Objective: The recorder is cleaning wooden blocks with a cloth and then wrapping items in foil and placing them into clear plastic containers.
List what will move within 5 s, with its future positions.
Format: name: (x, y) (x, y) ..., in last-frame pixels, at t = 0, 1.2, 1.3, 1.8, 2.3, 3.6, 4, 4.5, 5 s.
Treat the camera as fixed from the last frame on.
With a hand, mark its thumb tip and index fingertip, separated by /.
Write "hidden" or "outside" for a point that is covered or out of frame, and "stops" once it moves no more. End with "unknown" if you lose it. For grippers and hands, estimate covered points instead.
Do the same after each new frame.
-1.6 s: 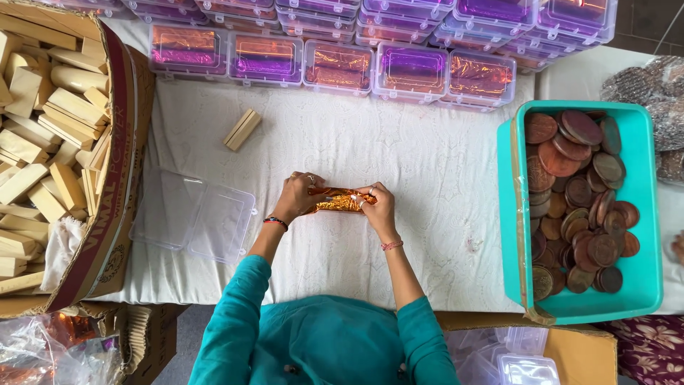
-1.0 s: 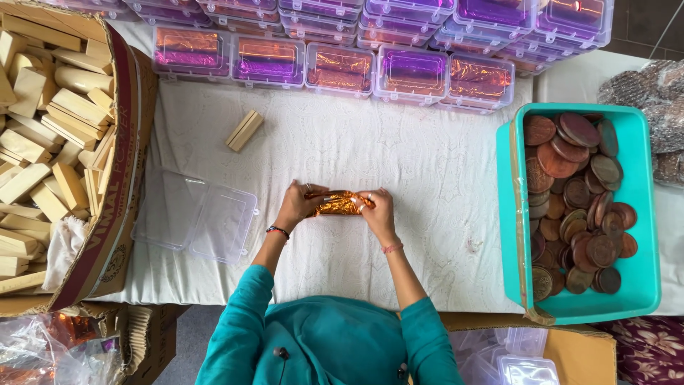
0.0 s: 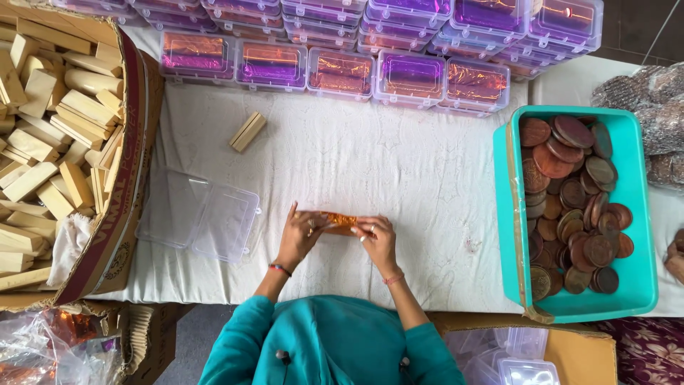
orange foil-wrapped bundle: (339, 224) (341, 222) (342, 222) (349, 224) (340, 222) (344, 221) (341, 217) (312, 224) (155, 209)
left hand: (324, 228)/(328, 223) (329, 212)/(331, 206) (328, 213)/(331, 208) (329, 212)/(329, 211) (326, 210)/(329, 210) (327, 228)/(331, 207) (326, 218)/(322, 198) (288, 227)/(282, 215) (144, 230)/(137, 222)
right hand: (355, 227)/(359, 227) (356, 222)/(355, 220) (358, 221)/(356, 218) (390, 212)/(389, 205) (350, 237)/(348, 219) (356, 234)/(352, 214) (354, 225)/(355, 208) (327, 221)/(332, 206) (164, 194)/(161, 178)

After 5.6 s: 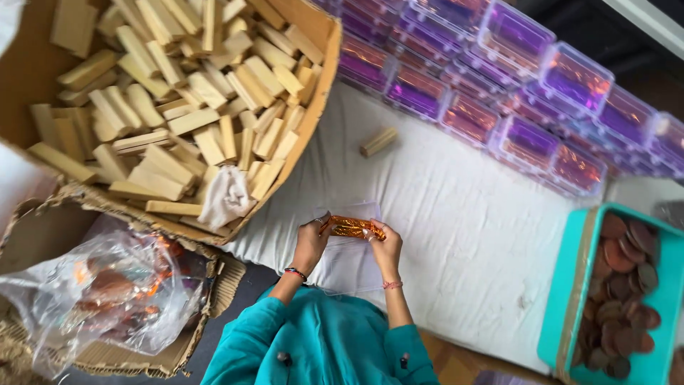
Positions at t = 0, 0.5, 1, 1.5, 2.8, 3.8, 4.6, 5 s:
orange foil-wrapped bundle: (352, 228) (363, 228) (365, 224) (368, 220) (367, 223) (367, 220) (372, 220) (367, 216)
left hand: (332, 223)/(328, 211) (342, 231)/(334, 215) (337, 229)/(334, 215) (337, 222)/(337, 207) (332, 232)/(326, 214) (328, 220)/(324, 210) (346, 226)/(345, 206) (346, 225)/(341, 204)
right hand: (366, 229)/(371, 219) (372, 223)/(377, 212) (368, 212)/(379, 198) (377, 231)/(377, 207) (379, 228)/(382, 210) (369, 222)/(379, 198) (367, 223)/(366, 201) (368, 216)/(364, 201)

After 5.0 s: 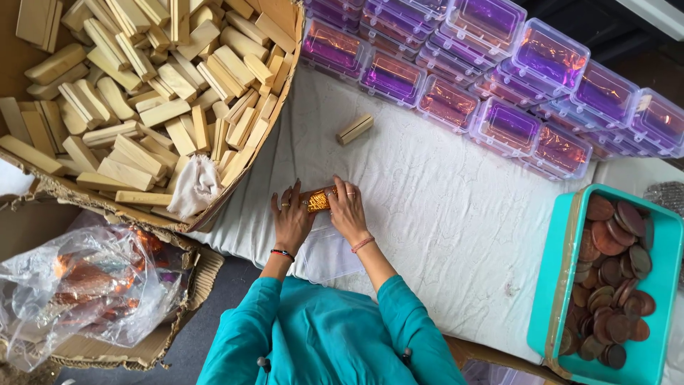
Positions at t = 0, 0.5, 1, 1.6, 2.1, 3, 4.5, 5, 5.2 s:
orange foil-wrapped bundle: (317, 200) (316, 202) (315, 199) (358, 174) stops
open clear plastic container: (324, 234) (327, 236) (326, 235) (330, 234) (356, 208) (356, 200) (341, 206) stops
silver and orange foil sheet: hidden hidden hidden hidden hidden (94, 300) (320, 279) (419, 275) (439, 254)
left hand: (313, 214)/(307, 193) (313, 221)/(306, 195) (306, 213)/(306, 190) (302, 227)/(288, 205) (292, 256)/(272, 232) (146, 291)/(135, 297) (288, 253)/(299, 251) (404, 245)/(405, 238) (418, 236)/(416, 225)
right hand: (335, 205)/(330, 189) (333, 207)/(329, 186) (332, 206)/(329, 185) (370, 259)/(364, 255) (384, 240)/(380, 235) (383, 227)/(369, 236) (341, 285)/(344, 230) (440, 285)/(443, 278) (459, 276)/(469, 267)

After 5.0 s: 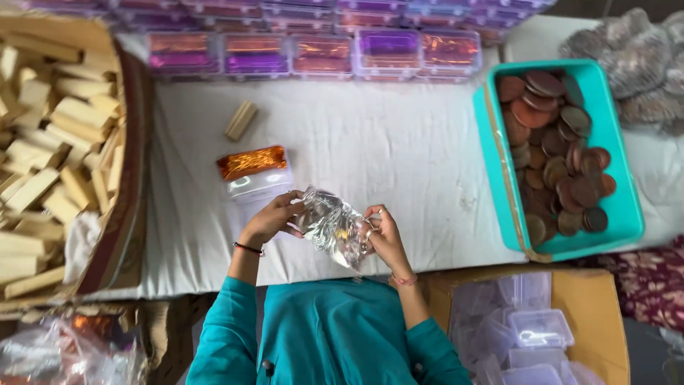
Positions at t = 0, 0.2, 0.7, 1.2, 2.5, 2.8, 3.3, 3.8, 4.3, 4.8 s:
small stack of wooden blocks: (240, 120) (240, 120) (240, 120) (240, 120) (240, 120) (249, 121) (338, 169) (333, 164) (335, 166) (340, 164)
silver and orange foil sheet: (335, 227) (349, 199) (347, 188) (329, 175) (338, 161) (340, 177) (336, 178) (341, 172) (340, 178) (336, 178)
left hand: (304, 206)/(308, 200) (320, 192)/(319, 183) (353, 173)/(350, 163) (346, 184)/(344, 164) (353, 197)/(346, 170) (354, 201)/(347, 173) (357, 198)/(341, 168) (349, 196)/(347, 186) (333, 170)/(332, 156) (335, 169)/(334, 158)
right hand: (358, 227)/(360, 219) (376, 210)/(380, 197) (365, 193)/(362, 182) (356, 197)/(357, 184) (252, 107)/(227, 94) (263, 115)/(248, 101) (348, 172)/(345, 156) (346, 166)/(337, 150) (348, 173)/(338, 157) (343, 150)/(342, 142)

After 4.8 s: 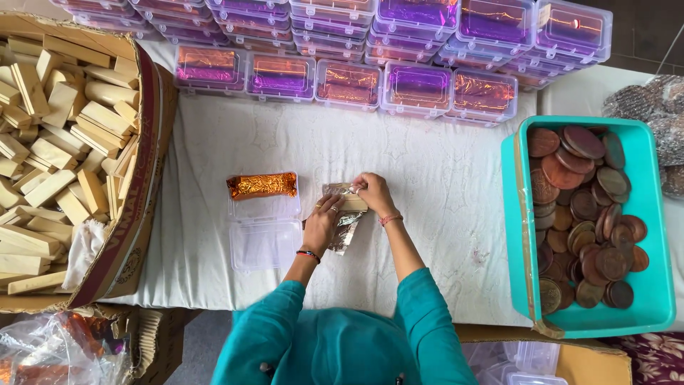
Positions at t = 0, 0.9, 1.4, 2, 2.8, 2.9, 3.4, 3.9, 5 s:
silver and orange foil sheet: (343, 218) (342, 228) (336, 225) (343, 232) (341, 236) (346, 236) (348, 234) (349, 235) (351, 227)
left hand: (342, 211)/(343, 199) (340, 262)/(334, 235) (348, 272)/(348, 248) (332, 221)/(342, 194) (339, 216)/(344, 202) (341, 216)/(346, 199) (332, 216)/(345, 197) (335, 221)/(344, 204) (333, 247)/(335, 241)
right hand: (355, 188)/(355, 180) (350, 216)/(349, 203) (349, 211)/(347, 201) (354, 219)/(345, 207) (354, 220)/(349, 210) (361, 217)/(358, 206) (374, 236)/(378, 217) (355, 218)/(350, 201) (356, 215)/(352, 205)

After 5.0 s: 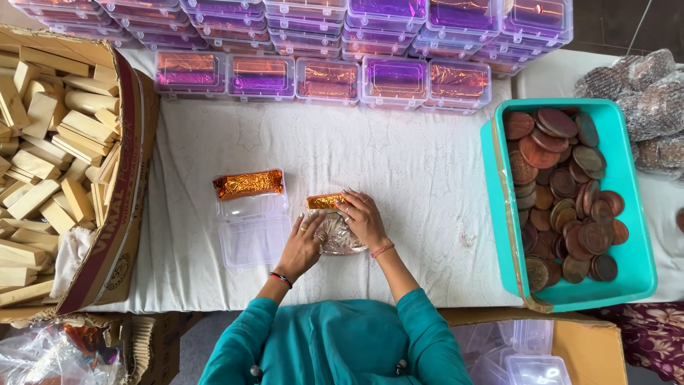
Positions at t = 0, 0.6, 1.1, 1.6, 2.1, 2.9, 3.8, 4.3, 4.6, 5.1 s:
silver and orange foil sheet: (337, 222) (336, 201) (338, 198) (335, 205) (335, 207) (337, 207) (338, 212) (337, 215) (342, 219) (339, 222)
left hand: (320, 244)/(322, 238) (322, 199)/(317, 193) (332, 202)/(316, 186) (328, 207)/(313, 199) (328, 207)/(327, 203) (327, 206)/(330, 211) (331, 207)/(333, 208) (329, 208)/(327, 208) (330, 211)/(323, 200) (326, 214)/(328, 209)
right hand: (341, 210)/(336, 201) (336, 242)/(339, 205) (341, 209)/(345, 201) (342, 213)/(344, 206) (346, 210)/(345, 207) (353, 205)/(348, 211) (356, 210)/(350, 211) (351, 209)/(348, 205) (354, 212)/(356, 205) (353, 216)/(348, 213)

